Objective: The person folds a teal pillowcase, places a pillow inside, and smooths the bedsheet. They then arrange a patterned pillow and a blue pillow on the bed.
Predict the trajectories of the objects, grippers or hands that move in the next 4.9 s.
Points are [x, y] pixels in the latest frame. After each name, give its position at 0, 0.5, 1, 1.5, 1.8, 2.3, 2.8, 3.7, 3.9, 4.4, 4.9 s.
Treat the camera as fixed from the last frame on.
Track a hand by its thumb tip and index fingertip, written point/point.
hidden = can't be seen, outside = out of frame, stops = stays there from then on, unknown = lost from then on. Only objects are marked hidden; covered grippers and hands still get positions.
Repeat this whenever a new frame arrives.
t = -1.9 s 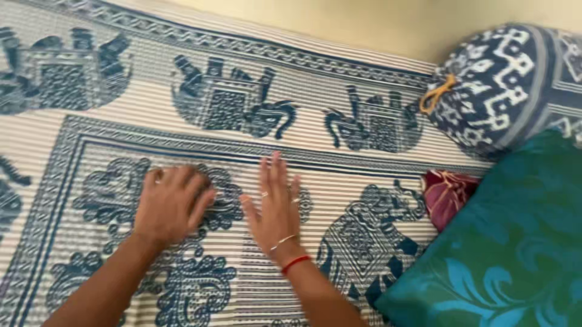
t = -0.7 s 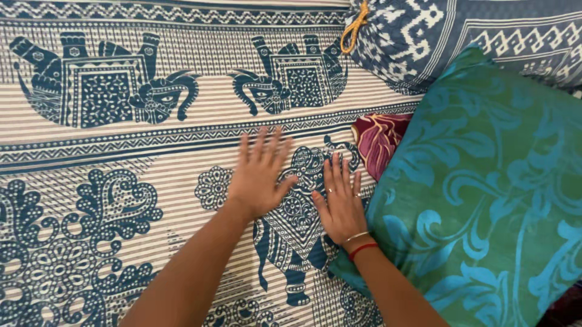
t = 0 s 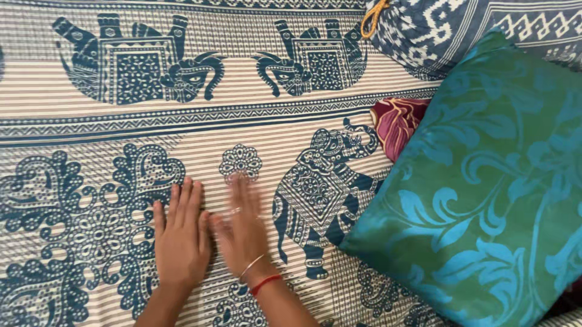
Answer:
left hand: [204, 214]/[195, 183] [176, 213]/[162, 183] [175, 214]/[162, 183] [174, 212]/[161, 180] [169, 203]/[154, 174] [267, 212]/[257, 181] [303, 216]/[288, 183] outside [61, 239]/[26, 211] outside outside
right hand: [215, 216]/[238, 177] [241, 204]/[267, 173] [243, 213]/[267, 181] [253, 204]/[279, 172] [261, 196]/[264, 163] [335, 186]/[306, 169] [337, 190]/[316, 167] [131, 215]/[147, 175] [80, 218]/[103, 180] [70, 243]/[71, 195] [60, 271]/[43, 228]

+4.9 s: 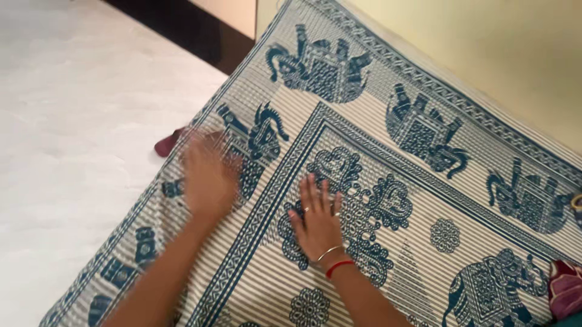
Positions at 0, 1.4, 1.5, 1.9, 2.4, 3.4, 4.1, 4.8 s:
left hand: [240, 155]/[206, 132] [394, 211]/[401, 182] [391, 208]/[398, 178] [385, 199]/[387, 171] [385, 214]/[390, 188] outside outside outside
right hand: [291, 208]/[302, 178] [392, 219]/[415, 197] [389, 217]/[411, 196] [391, 217]/[410, 193] [389, 230]/[410, 207] outside outside outside

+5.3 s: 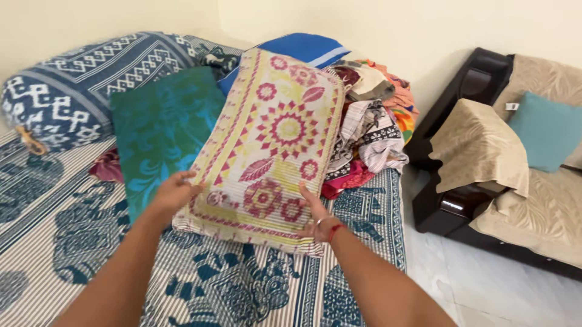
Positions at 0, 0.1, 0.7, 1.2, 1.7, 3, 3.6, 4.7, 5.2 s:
striped pillow with pink flowers: [271, 150] [270, 150] [271, 138] [257, 145] [178, 158] [145, 138] outside outside outside
left hand: [205, 187]/[196, 176] [209, 202]/[198, 187] [244, 186]/[209, 213] [204, 141]/[197, 138] [43, 127]/[85, 129] outside outside outside outside
right hand: [304, 186]/[303, 199] [297, 184]/[304, 196] [307, 188]/[304, 194] [318, 166]/[300, 182] [258, 137]/[244, 148] [185, 115]/[178, 113] outside outside/[44, 242] outside

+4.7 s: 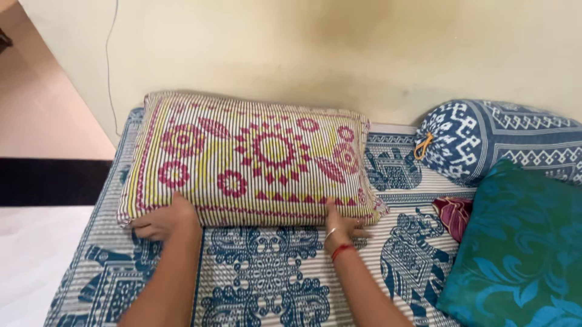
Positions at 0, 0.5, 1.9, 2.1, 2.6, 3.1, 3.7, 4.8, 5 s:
striped pillow with pink flowers: [253, 162] [259, 168] [252, 160] [252, 174] stops
left hand: [178, 192]/[131, 225] [261, 169]/[246, 142] [207, 194]/[230, 178] [253, 187]/[245, 165] [282, 142]/[268, 121] [254, 120]/[233, 111] [302, 145]/[294, 136] [322, 144]/[315, 123] [305, 162]/[297, 140]
right hand: [329, 195]/[356, 214] [278, 183]/[292, 157] [313, 209]/[297, 188] [286, 195]/[290, 163] [282, 151]/[288, 132] [312, 130]/[322, 123] [315, 143]/[323, 130] [327, 155]/[344, 146] [299, 166]/[308, 149]

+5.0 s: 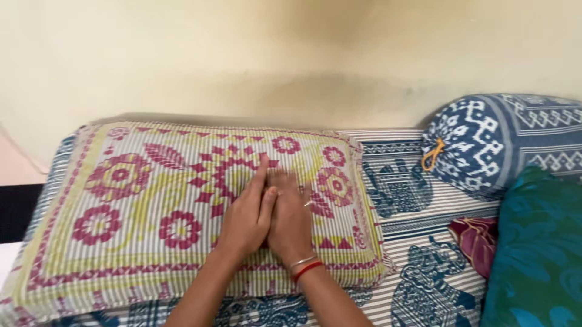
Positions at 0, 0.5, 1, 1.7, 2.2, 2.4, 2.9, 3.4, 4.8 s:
teal leaf-patterned pillow: [538, 254] [538, 254] [538, 254] [538, 254] [538, 254] [538, 254] [538, 254] [509, 280] [436, 301]
left hand: [270, 193]/[260, 163] [136, 203]/[106, 175] [197, 238]/[154, 211] outside/[515, 296] outside outside outside outside outside
right hand: [264, 198]/[277, 172] [249, 194]/[267, 166] [281, 242]/[307, 223] outside outside outside outside outside outside

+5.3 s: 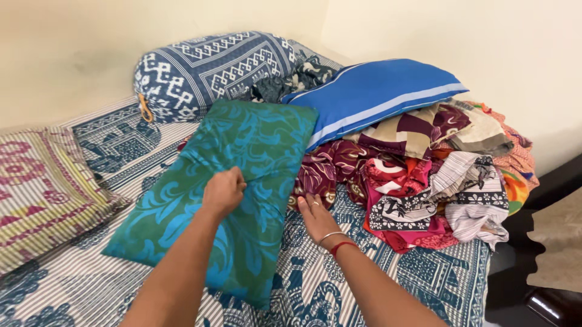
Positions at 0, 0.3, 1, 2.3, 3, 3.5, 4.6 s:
teal leaf-patterned pillow: [227, 195] [218, 235] [223, 220] stops
white and black patterned pillowcase: [450, 195] [450, 195] [450, 195] [450, 195] [438, 182] [461, 177] [262, 226]
left hand: [244, 185]/[239, 185] [217, 225]/[217, 225] [307, 176]/[311, 168] [360, 219]/[362, 209] [368, 202]/[365, 202] [385, 140]/[387, 146] [241, 214]/[237, 169]
right hand: [302, 200]/[309, 195] [301, 196]/[313, 188] [346, 198]/[358, 188] [402, 225]/[417, 217] [403, 225]/[418, 216] [394, 227]/[442, 211] [314, 240]/[332, 224]

